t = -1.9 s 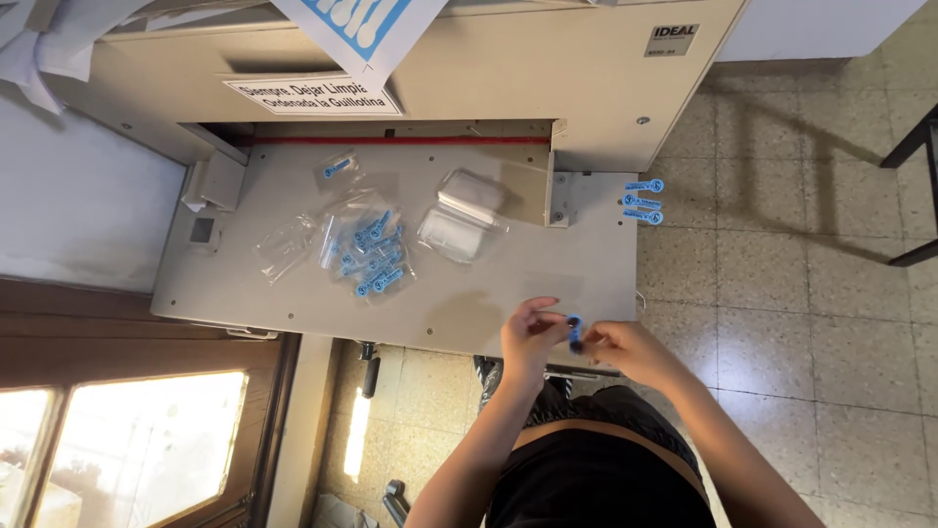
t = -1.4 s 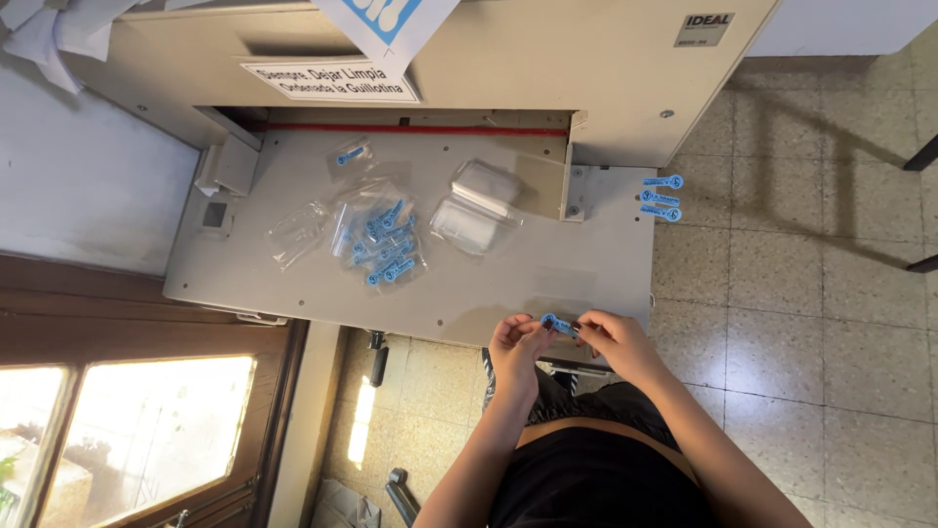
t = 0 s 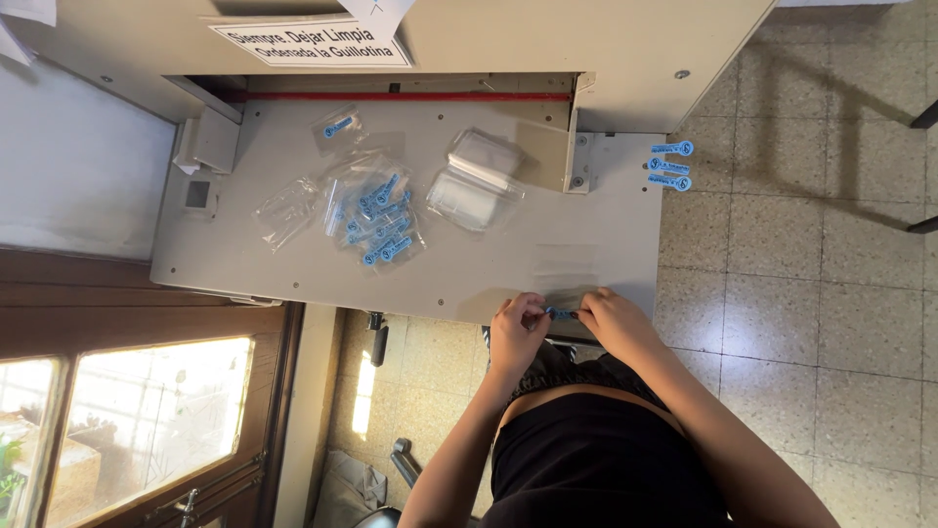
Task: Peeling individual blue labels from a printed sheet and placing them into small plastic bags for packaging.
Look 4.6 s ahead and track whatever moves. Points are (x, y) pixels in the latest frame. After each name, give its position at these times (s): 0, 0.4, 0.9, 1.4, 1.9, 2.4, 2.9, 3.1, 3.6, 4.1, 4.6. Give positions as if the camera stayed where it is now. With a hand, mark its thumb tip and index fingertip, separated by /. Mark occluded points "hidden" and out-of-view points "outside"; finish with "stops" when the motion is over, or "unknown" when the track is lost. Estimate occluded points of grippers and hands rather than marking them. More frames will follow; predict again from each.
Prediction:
blue keyhole-shaped label: (561, 314) (562, 313) (561, 313) (575, 313) (458, 275) (337, 236) hidden hidden hidden hidden hidden
blue keyhole-shaped label: (670, 180) (670, 180) (670, 180) (670, 180) (670, 180) (701, 195) (606, 293) (600, 298) (593, 324) (641, 329) (740, 396)
small clear plastic bag: (564, 295) (564, 295) (564, 295) (564, 295) (549, 328) (339, 209) hidden hidden hidden hidden hidden
small clear plastic bag: hidden hidden hidden hidden hidden hidden hidden hidden (481, 172) (584, 250) (622, 287)
left hand: (548, 318)/(543, 303) (549, 316)/(544, 304) (548, 319)/(540, 299) (545, 313)/(524, 288) (539, 335)/(545, 338) (334, 242)/(333, 224) (321, 185)/(318, 149) (410, 194)/(418, 183) (495, 185)/(501, 180) (541, 316)/(564, 277) (621, 278)/(627, 270)
right hand: (581, 312)/(587, 318) (580, 310)/(589, 317) (581, 311)/(591, 315) (603, 310)/(643, 323) (678, 217)/(695, 223) (717, 206)/(721, 211) (621, 318)/(621, 314) (613, 327)/(614, 320) (598, 358)/(605, 345) (646, 356)/(653, 342) (747, 418)/(750, 403)

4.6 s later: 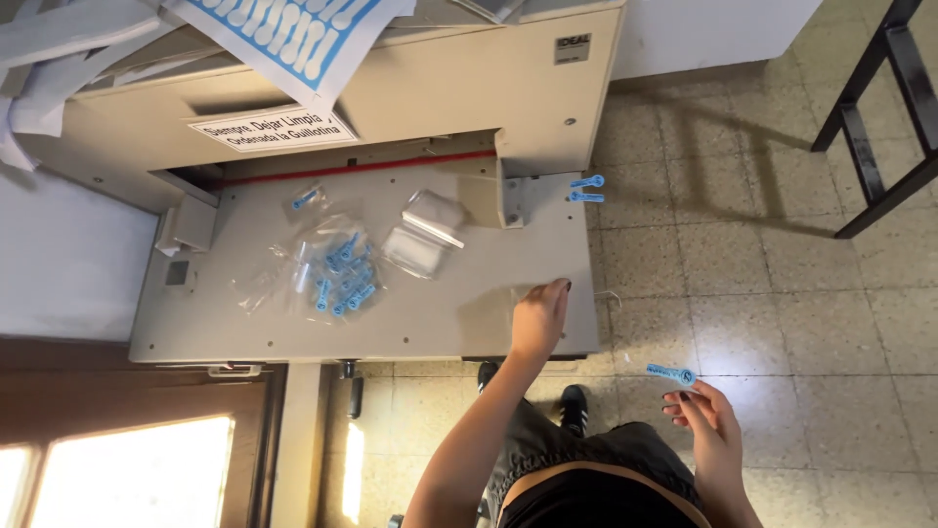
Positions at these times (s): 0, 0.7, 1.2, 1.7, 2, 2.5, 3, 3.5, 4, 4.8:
blue keyhole-shaped label: (671, 374) (696, 297) (687, 269) (605, 254) (562, 253) (528, 275) (506, 271) (529, 250) (538, 258) hidden
small clear plastic bag: (564, 301) (610, 364) (603, 366) (533, 344) (498, 332) (475, 334) (451, 334) (446, 320) (483, 317) (505, 318)
left hand: (561, 292)/(566, 285) (598, 349)/(601, 350) (581, 398)/(589, 396) (510, 380)/(518, 376) (477, 362)/(470, 380) (439, 358)/(443, 359) (411, 351)/(416, 351) (418, 338)/(432, 333) (459, 324)/(469, 331) (485, 354)/(484, 364)
right hand: (685, 396)/(688, 384) (631, 371)/(692, 305) (652, 340)/(687, 281) (571, 306)/(616, 264) (534, 307)/(584, 268) (515, 324)/(556, 293) (486, 331)/(538, 291) (500, 302)/(555, 268) (492, 326)/(553, 279) (498, 327)/(487, 285)

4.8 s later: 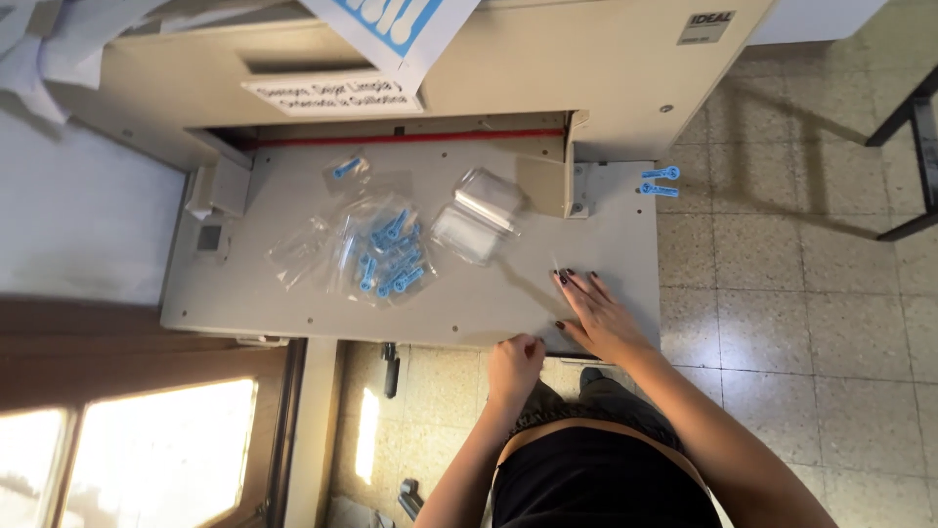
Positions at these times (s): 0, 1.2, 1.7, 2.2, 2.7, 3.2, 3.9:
blue keyhole-shaped label: hidden (578, 268) (587, 288) (577, 288) (585, 319) (577, 328) (577, 325)
left hand: (538, 345)/(537, 356) (586, 369)/(573, 340) (586, 313)/(598, 311) (580, 295)/(580, 291) (568, 321)/(576, 304) (559, 331)/(562, 316) (559, 331)/(561, 314)
right hand: (559, 320)/(554, 277) (612, 275)/(593, 273) (618, 328)/(608, 300) (612, 329)/(607, 290) (599, 315)/(599, 312) (591, 331)/(588, 323) (597, 322)/(593, 313)

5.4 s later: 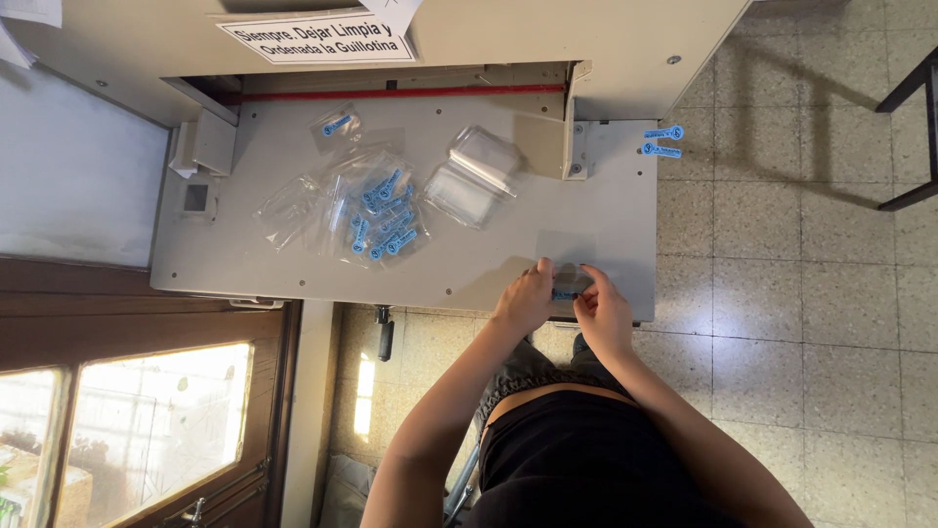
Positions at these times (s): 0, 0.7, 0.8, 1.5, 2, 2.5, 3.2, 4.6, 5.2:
blue keyhole-shaped label: (663, 150) (663, 150) (663, 150) (696, 259) (689, 315) (643, 210) (667, 178) (737, 191) (754, 187)
small clear plastic bag: (567, 285) (547, 309) (516, 293) hidden hidden hidden hidden hidden hidden
small clear plastic bag: hidden hidden hidden hidden (503, 184) (555, 268) (604, 283) (684, 297) (680, 300)
left hand: (544, 297)/(548, 281) (544, 326)/(557, 318) (509, 305)/(517, 294) (441, 218)/(436, 215) (502, 187)/(515, 180) (537, 279)/(548, 273) (591, 314)/(587, 320) (691, 289)/(692, 279) (670, 280)/(673, 287)
right hand: (578, 299)/(583, 268) (674, 182)/(684, 192) (676, 156)/(675, 176) (709, 272)/(714, 271) (666, 333)/(697, 322) (585, 246)/(647, 223) (619, 234)/(672, 195) (714, 275)/(754, 213) (716, 282)/(765, 202)

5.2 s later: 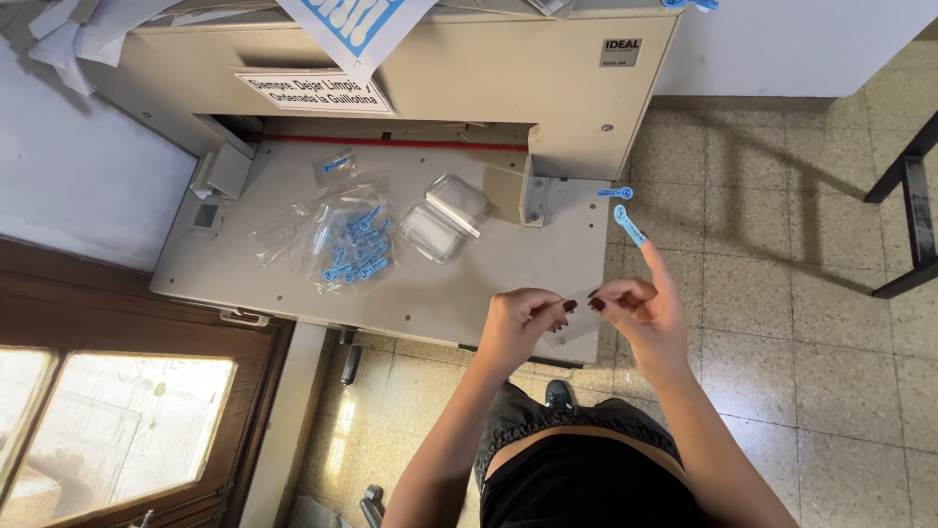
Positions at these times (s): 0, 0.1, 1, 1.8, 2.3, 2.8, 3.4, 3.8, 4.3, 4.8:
blue keyhole-shaped label: (629, 224) (625, 222) (596, 223) (572, 280) (574, 291) (516, 321) (496, 329) (498, 329) (495, 327) hidden
small clear plastic bag: (576, 324) (576, 324) (549, 291) (528, 294) (514, 316) (504, 318) (504, 318) (504, 318) (504, 318) (447, 295)
left hand: (563, 303)/(567, 310) (564, 307)/(570, 313) (509, 261)/(518, 270) (513, 265)/(513, 243) (498, 329)/(514, 298) (492, 328)/(500, 315) (484, 330)/(477, 334) (487, 331)/(479, 332) (480, 332)/(483, 311) (408, 312)/(420, 310)
right hand: (594, 304)/(642, 239) (591, 301)/(639, 237) (578, 292)/(613, 237) (535, 333)/(568, 293) (525, 337)/(564, 302) (526, 333)/(538, 329) (510, 332)/(514, 330) (513, 332)/(512, 331) (515, 336)/(537, 341) (609, 244)/(627, 251)

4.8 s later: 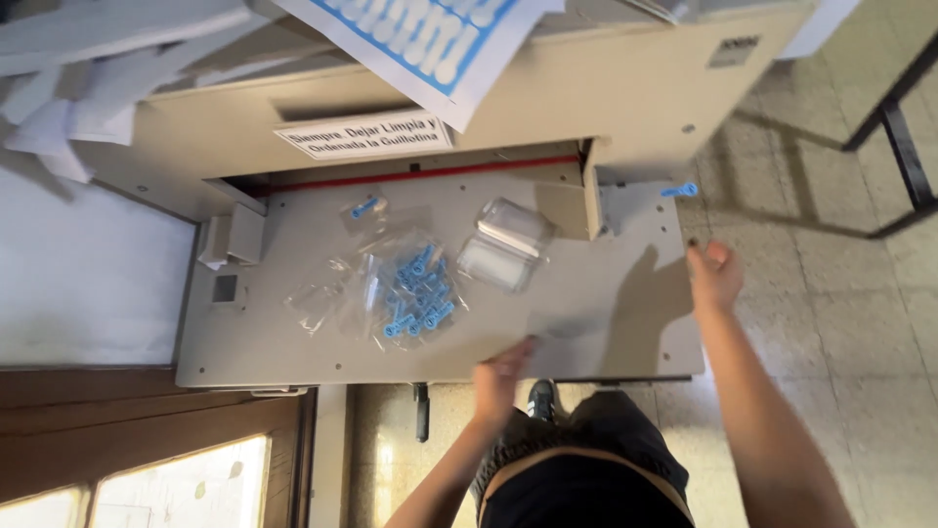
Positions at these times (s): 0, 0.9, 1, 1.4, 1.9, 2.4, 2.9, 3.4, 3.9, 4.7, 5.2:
blue keyhole-shaped label: (680, 191) (715, 205) (695, 246) (669, 273) (594, 306) (622, 323) (649, 326) (686, 333) (689, 331) (680, 289) (731, 281)
small clear plastic bag: hidden hidden (515, 261) (563, 325) (560, 347) (576, 339) (590, 346) (601, 341) (605, 330) (632, 325) (609, 314)
left hand: (517, 362)/(525, 356) (533, 289)/(521, 258) (546, 281)/(539, 249) (570, 302)/(573, 301) (549, 331)/(555, 330) (531, 309)/(546, 306) (549, 314)/(552, 320) (555, 312)/(557, 318) (553, 298)/(562, 298) (619, 335)/(619, 299) (628, 346)/(633, 343)
right hand: (693, 245)/(711, 248) (720, 220)/(737, 204) (697, 264)/(713, 254) (619, 337)/(648, 284) (582, 344)/(589, 350) (619, 357)/(617, 360) (639, 351)/(636, 357) (651, 341)/(652, 353) (653, 342)/(659, 354) (638, 307)/(645, 316) (731, 303)/(748, 275)

